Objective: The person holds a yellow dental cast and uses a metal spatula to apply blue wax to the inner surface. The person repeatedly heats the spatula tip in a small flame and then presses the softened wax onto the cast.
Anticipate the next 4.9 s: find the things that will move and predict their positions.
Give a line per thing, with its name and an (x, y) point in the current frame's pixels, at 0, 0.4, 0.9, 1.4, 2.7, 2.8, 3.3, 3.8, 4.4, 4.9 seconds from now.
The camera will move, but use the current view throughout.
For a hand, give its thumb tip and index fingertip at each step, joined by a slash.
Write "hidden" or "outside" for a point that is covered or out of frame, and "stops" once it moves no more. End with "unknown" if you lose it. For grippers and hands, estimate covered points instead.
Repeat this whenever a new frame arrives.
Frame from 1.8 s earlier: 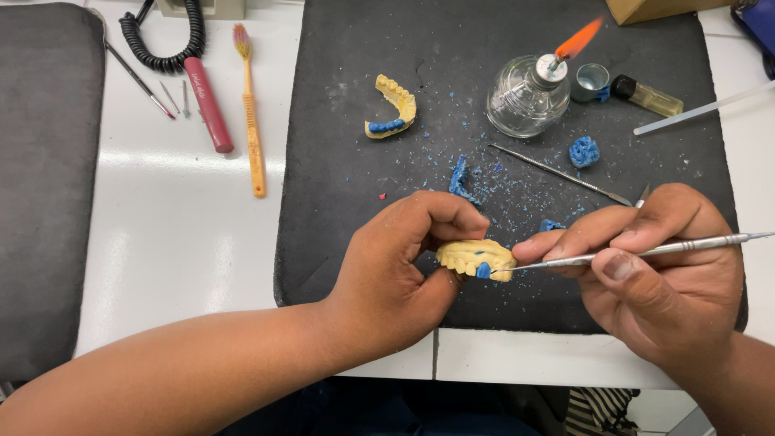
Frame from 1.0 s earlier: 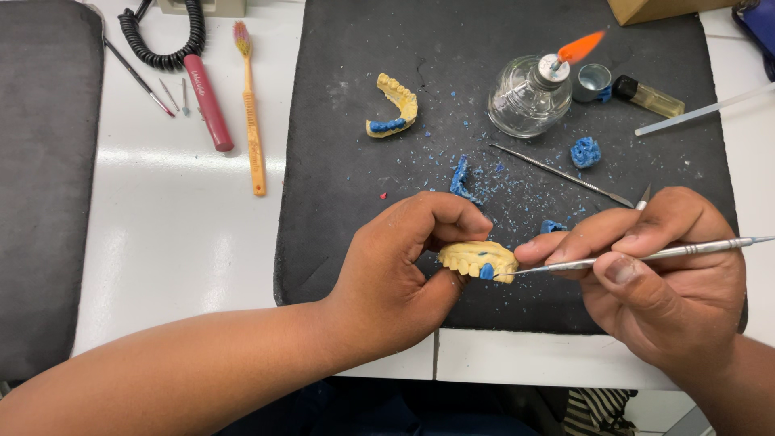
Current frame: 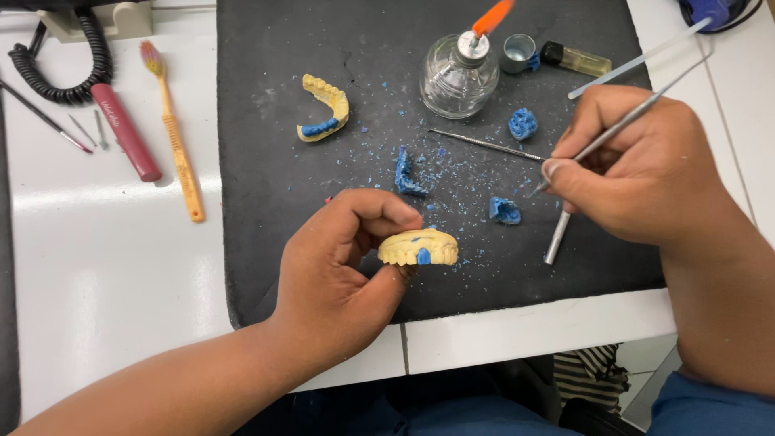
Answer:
double-ended metal wax spatula with curved tips: (619, 125) (590, 129) (643, 70) (619, 49) (569, 222) stops
left hand: (401, 257)/(407, 213) (403, 258)/(410, 217) (407, 267)/(414, 227) (416, 270)/(417, 241) stops
right hand: (553, 166)/(570, 167) (536, 170)/(549, 173) (599, 73)/(610, 82) (590, 45)/(586, 42) (535, 233)/(549, 230) stops

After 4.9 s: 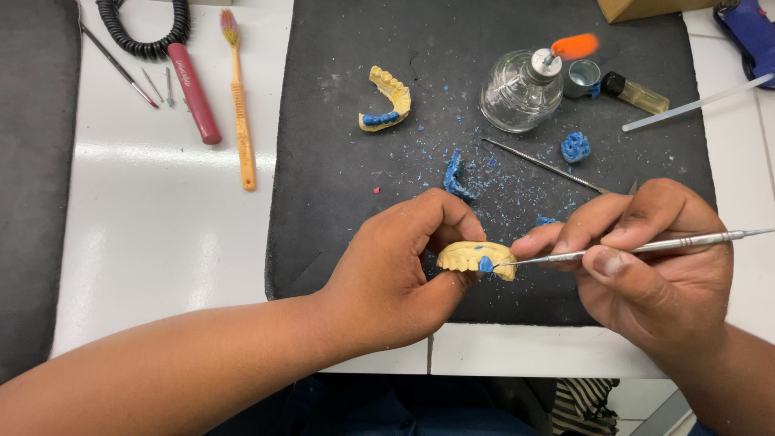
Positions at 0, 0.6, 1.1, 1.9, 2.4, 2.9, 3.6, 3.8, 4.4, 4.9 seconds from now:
double-ended metal wax spatula with curved tips: (637, 247) (637, 247) (656, 226) (707, 161) (667, 163) (726, 96) (693, 107) (678, 158) (653, 260) (644, 280)
left hand: (471, 272)/(473, 243) (472, 277)/(475, 248) (455, 273)/(476, 240) (475, 276)/(474, 246) (476, 279)/(473, 251) (476, 278)/(475, 250) (476, 268)/(473, 239) (473, 266)/(471, 235) (468, 270)/(470, 239) (461, 277)/(473, 245)
right hand: (599, 254)/(616, 254) (601, 250)/(617, 249) (629, 226)/(634, 221) (624, 197)/(638, 202) (602, 202)/(617, 204) (683, 79)/(680, 80) (651, 100)/(655, 96) (638, 154)/(645, 155) (608, 257)/(618, 259) (595, 279)/(606, 276)

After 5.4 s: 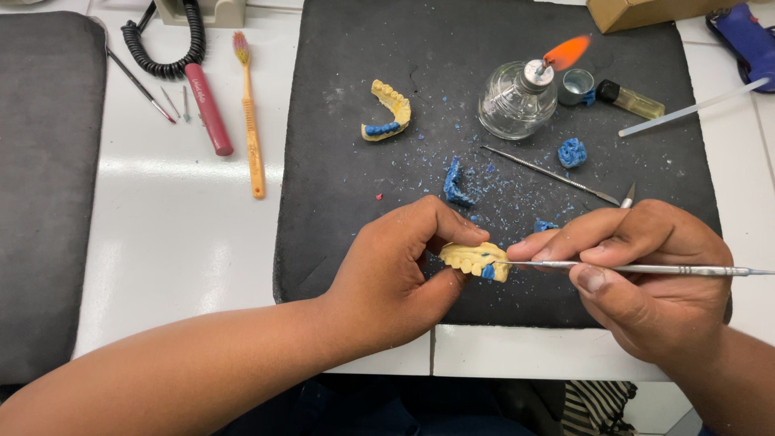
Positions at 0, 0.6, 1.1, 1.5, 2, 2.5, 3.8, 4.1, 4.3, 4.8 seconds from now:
double-ended metal wax spatula with curved tips: (636, 268) (636, 269) (637, 271) (638, 271) (638, 271) (639, 274) (654, 267) (694, 203) (682, 181) (655, 179)
right hand: (590, 272)/(596, 266) (588, 274)/(595, 269) (590, 276)/(595, 270) (593, 275)/(597, 263) (596, 274)/(602, 267) (592, 279)/(599, 265) (612, 269)/(626, 257) (623, 210)/(640, 219) (601, 216)/(617, 220) (583, 215)/(602, 222)

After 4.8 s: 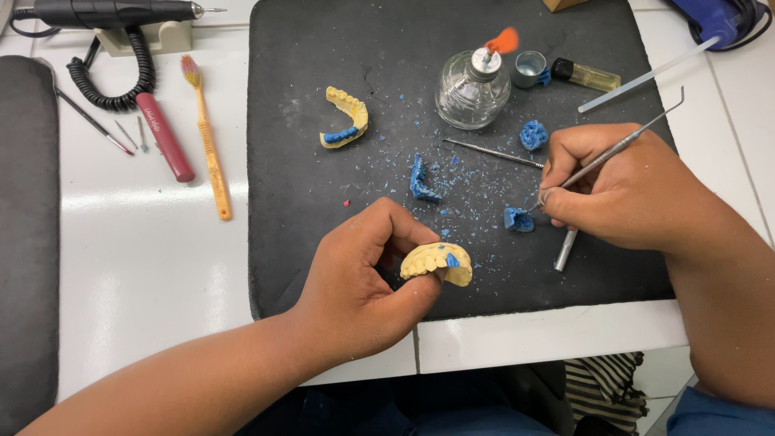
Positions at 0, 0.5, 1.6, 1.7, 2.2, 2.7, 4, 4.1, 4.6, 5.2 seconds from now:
double-ended metal wax spatula with curved tips: (608, 154) (618, 135) (622, 88) (623, 88) (605, 258) (590, 275) (586, 284) (587, 283) (587, 286) (615, 264)
left hand: (434, 277)/(427, 249) (434, 289)/(430, 259) (448, 283)/(439, 256) (448, 277)/(438, 252) (437, 271)/(438, 245) (427, 270)/(441, 246) stops
right hand: (545, 197)/(564, 202) (600, 139)/(604, 154) (583, 81)/(583, 76) (581, 79)/(583, 73) (562, 263)/(573, 252) (550, 279)/(555, 269) (549, 291)/(554, 278) (550, 292)/(555, 279) (552, 295)/(555, 280) (583, 260)/(589, 254)

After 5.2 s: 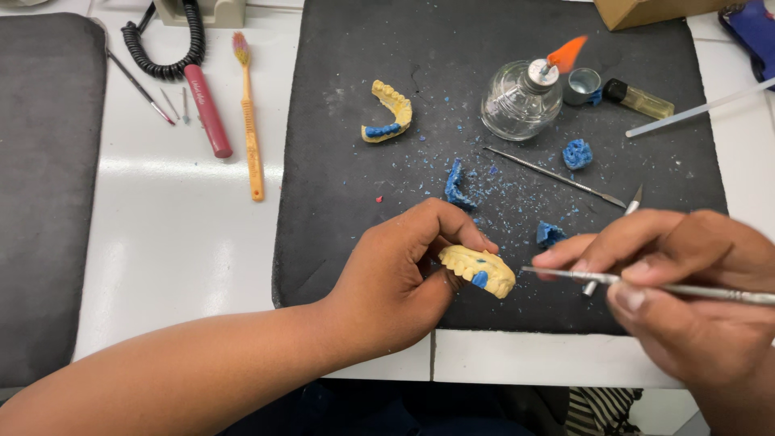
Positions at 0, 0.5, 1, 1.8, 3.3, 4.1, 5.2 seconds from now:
double-ended metal wax spatula with curved tips: (660, 286) (680, 204) (701, 196) (685, 111) (637, 296) stops
right hand: (624, 278)/(634, 273) (600, 225)/(619, 228) (612, 216)/(631, 221) (628, 92)/(641, 89) (591, 289)/(598, 283) stops

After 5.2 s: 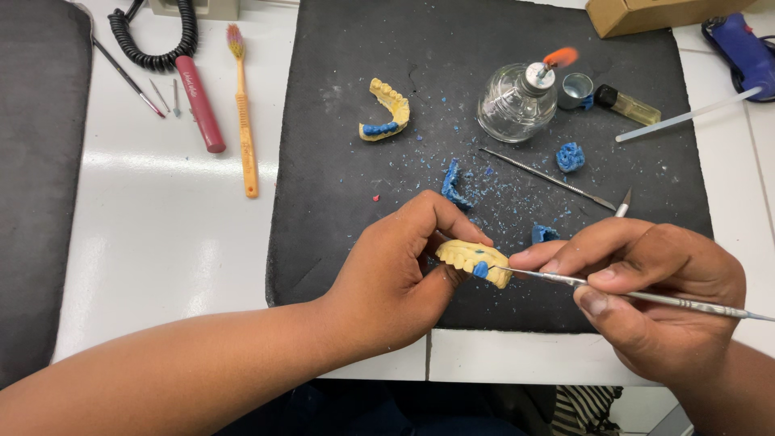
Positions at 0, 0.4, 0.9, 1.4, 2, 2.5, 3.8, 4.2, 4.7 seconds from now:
double-ended metal wax spatula with curved tips: (636, 294) (677, 257) (680, 199) (733, 179) (670, 99) (656, 249) (625, 290) stops
left hand: (472, 262)/(473, 243) (470, 270)/(477, 244) (466, 267)/(479, 241) (464, 272)/(478, 247) (473, 273)/(473, 247) (454, 267)/(459, 231) (452, 268)/(465, 236) stops
right hand: (592, 291)/(596, 283) (640, 250)/(651, 244) (602, 223)/(619, 225) (643, 183)/(654, 189) (628, 79)/(634, 82) (608, 240)/(619, 239) (585, 285)/(593, 283) stops

